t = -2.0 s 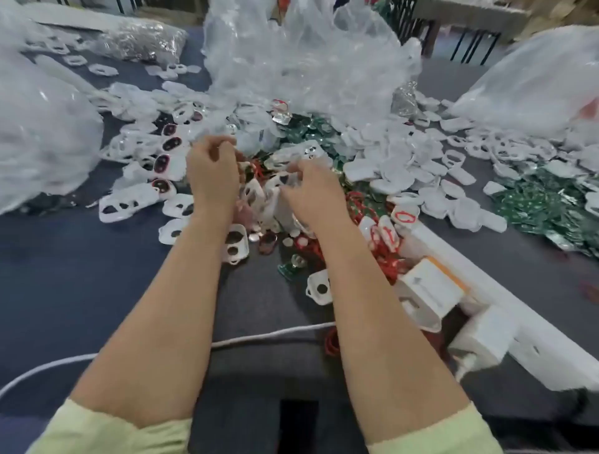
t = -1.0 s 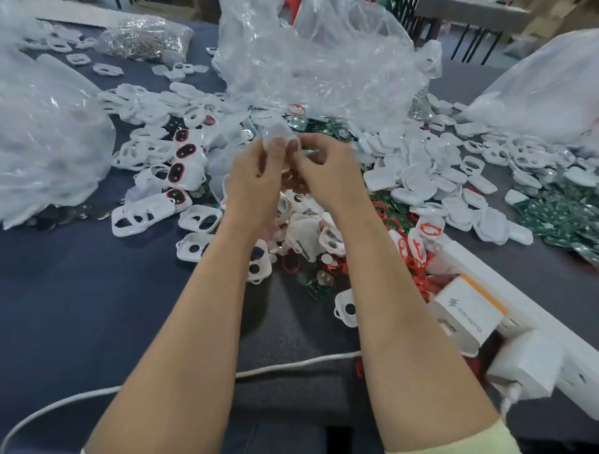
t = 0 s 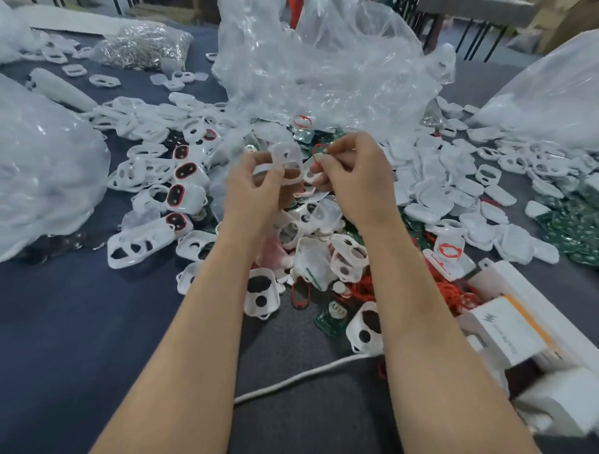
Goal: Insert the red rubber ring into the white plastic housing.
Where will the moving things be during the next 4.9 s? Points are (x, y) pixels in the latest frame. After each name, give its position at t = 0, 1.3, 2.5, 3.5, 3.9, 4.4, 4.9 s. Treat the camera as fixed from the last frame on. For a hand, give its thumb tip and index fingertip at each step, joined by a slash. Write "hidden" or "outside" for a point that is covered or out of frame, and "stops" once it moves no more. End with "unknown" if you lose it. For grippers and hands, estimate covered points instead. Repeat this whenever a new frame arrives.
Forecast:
white plastic housing: (286, 161) (319, 174) stops
red rubber ring: (317, 153) (322, 182) (318, 185) (323, 180) (324, 184) stops
left hand: (279, 165)/(280, 157) (309, 173)/(316, 167) (310, 179)/(314, 172) (313, 181)/(313, 174) (311, 174)/(315, 174) (325, 182)/(315, 180) (313, 179)/(314, 177)
right hand: (326, 157)/(328, 152) (333, 178)/(328, 177) (329, 179)/(327, 181) (329, 178)/(330, 183) (329, 177)/(333, 185) (329, 180)/(327, 186) (334, 182)/(331, 186)

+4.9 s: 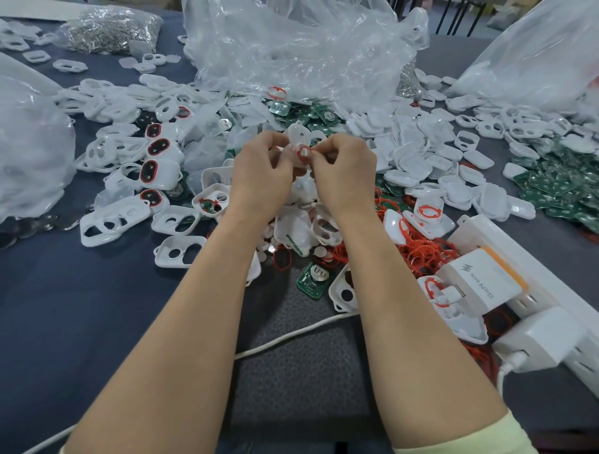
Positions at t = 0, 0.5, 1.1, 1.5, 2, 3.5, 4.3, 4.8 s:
white plastic housing: (298, 139) (297, 138) (297, 138) (297, 138) (298, 140) (298, 139) (246, 103) outside
red rubber ring: (304, 153) (307, 153) (306, 154) (307, 154) (303, 156) (302, 147) (250, 120) (15, 108)
left hand: (291, 146)/(292, 145) (299, 144)/(296, 145) (300, 146)/(292, 148) (300, 149)/(293, 149) (290, 145)/(294, 146) (293, 141)/(294, 139) (230, 99)/(224, 100) outside/(8, 107)
right hand: (313, 149)/(311, 153) (311, 146)/(308, 153) (311, 151)/(306, 158) (313, 152)/(309, 157) (313, 150)/(309, 155) (309, 145)/(301, 150) (258, 119)/(239, 131) (67, 210)/(71, 206)

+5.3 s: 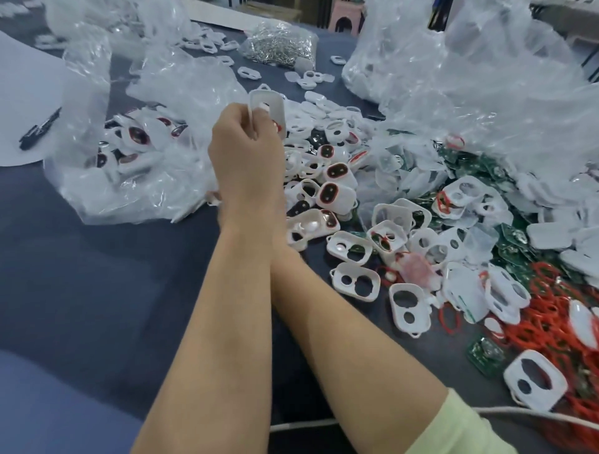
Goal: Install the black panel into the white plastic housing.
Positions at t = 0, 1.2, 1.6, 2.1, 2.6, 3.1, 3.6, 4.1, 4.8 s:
white plastic housing: (269, 111) (323, 133) (465, 189) (472, 200) (473, 194) (473, 196) (473, 200) (481, 202) (468, 196)
red rubber ring: (275, 127) (328, 149) (467, 202) (468, 211) hidden hidden hidden hidden hidden
black oval panel: hidden hidden (496, 205) (503, 203) (482, 211) (471, 207) (470, 212) (474, 213) (461, 204)
left hand: (252, 103)/(261, 122) (312, 127)/(324, 138) (466, 193)/(464, 192) (464, 210)/(477, 208) (465, 197)/(475, 208) (459, 207)/(464, 200) (458, 215)/(474, 212) (473, 214)/(475, 215) (458, 198)/(456, 201)
right hand: (248, 194)/(245, 187) (343, 184)/(328, 177) (503, 197)/(518, 183) (495, 208)/(504, 194) (476, 207)/(468, 197) (480, 212)/(499, 204) (478, 218)/(478, 205) (480, 216)/(480, 213) (483, 207)/(491, 199)

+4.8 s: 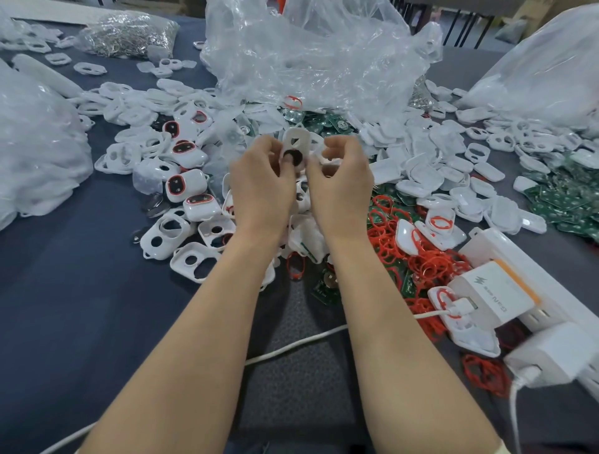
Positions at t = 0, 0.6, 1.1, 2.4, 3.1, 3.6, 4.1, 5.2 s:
white plastic housing: (296, 147) (315, 142) (314, 140) (273, 148) (282, 149) (286, 152) (291, 155) (296, 144)
black oval panel: (293, 156) (313, 148) (310, 148) (264, 151) (272, 143) (282, 147) (287, 149) (294, 142)
small white button: hidden hidden hidden hidden (318, 149) (312, 152) (317, 149) (301, 157)
left hand: (287, 151)/(288, 154) (292, 144)/(295, 139) (295, 147)/(296, 145) (258, 147)/(250, 134) (270, 145)/(269, 132) (277, 153)/(276, 137) (286, 150)/(281, 142) (290, 150)/(290, 141)
right hand: (310, 155)/(319, 146) (324, 152)/(334, 141) (320, 146)/(321, 141) (312, 208)/(310, 207) (321, 152)/(322, 141) (318, 154)/(311, 146) (322, 152)/(325, 152) (304, 159)/(299, 154)

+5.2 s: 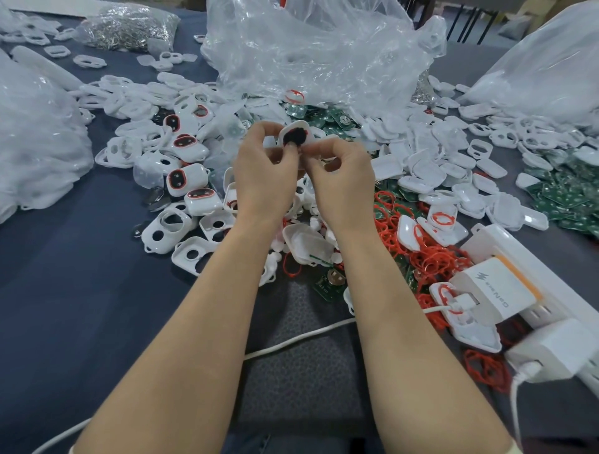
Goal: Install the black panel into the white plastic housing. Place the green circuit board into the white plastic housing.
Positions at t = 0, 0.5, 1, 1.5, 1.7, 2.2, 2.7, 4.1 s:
white plastic housing: (297, 139) (303, 139) (307, 141) (263, 143) (269, 147) (287, 156) (293, 160) (297, 153)
black oval panel: (295, 137) (299, 136) (303, 139) (260, 137) (266, 140) (285, 151) (290, 153) hidden
translucent plastic insert: (317, 185) (317, 185) (317, 185) (317, 185) (326, 179) (331, 149) (334, 143) (297, 151)
left hand: (291, 145)/(291, 135) (299, 146)/(294, 134) (304, 152)/(299, 135) (262, 146)/(254, 129) (271, 150)/(262, 132) (284, 163)/(282, 143) (289, 155)/(288, 145) (294, 154)/(291, 144)
right hand: (305, 154)/(300, 149) (311, 149)/(320, 141) (309, 146)/(316, 146) (322, 177)/(332, 177) (308, 187)/(323, 165) (346, 154)/(349, 143) (345, 147)/(343, 144) (307, 150)/(316, 147)

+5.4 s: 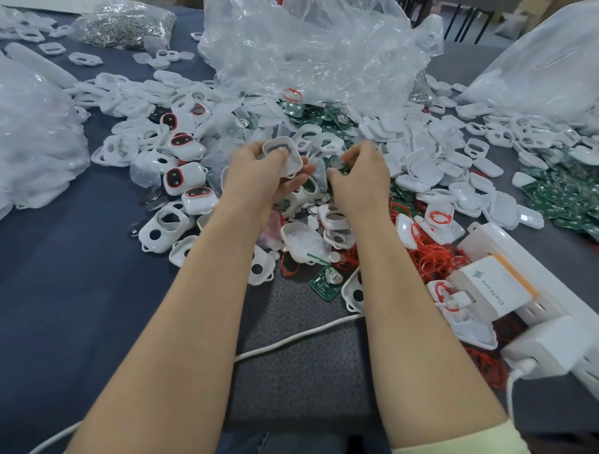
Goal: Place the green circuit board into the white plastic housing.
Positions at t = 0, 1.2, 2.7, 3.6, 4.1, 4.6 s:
white plastic housing: (282, 156) (303, 166) (303, 167) (299, 168) stops
translucent plastic insert: (282, 154) (303, 165) hidden hidden hidden hidden
green circuit board: (343, 169) (320, 140) (303, 163) (301, 163) stops
left hand: (282, 151)/(284, 146) (284, 138)/(310, 157) (300, 162)/(309, 154) (296, 155)/(304, 154) (283, 156)/(299, 152) (283, 156)/(300, 150)
right hand: (329, 166)/(341, 159) (331, 139)/(327, 126) (317, 153)/(312, 143) (299, 168)/(301, 147) (297, 171)/(302, 156) (297, 170)/(302, 156)

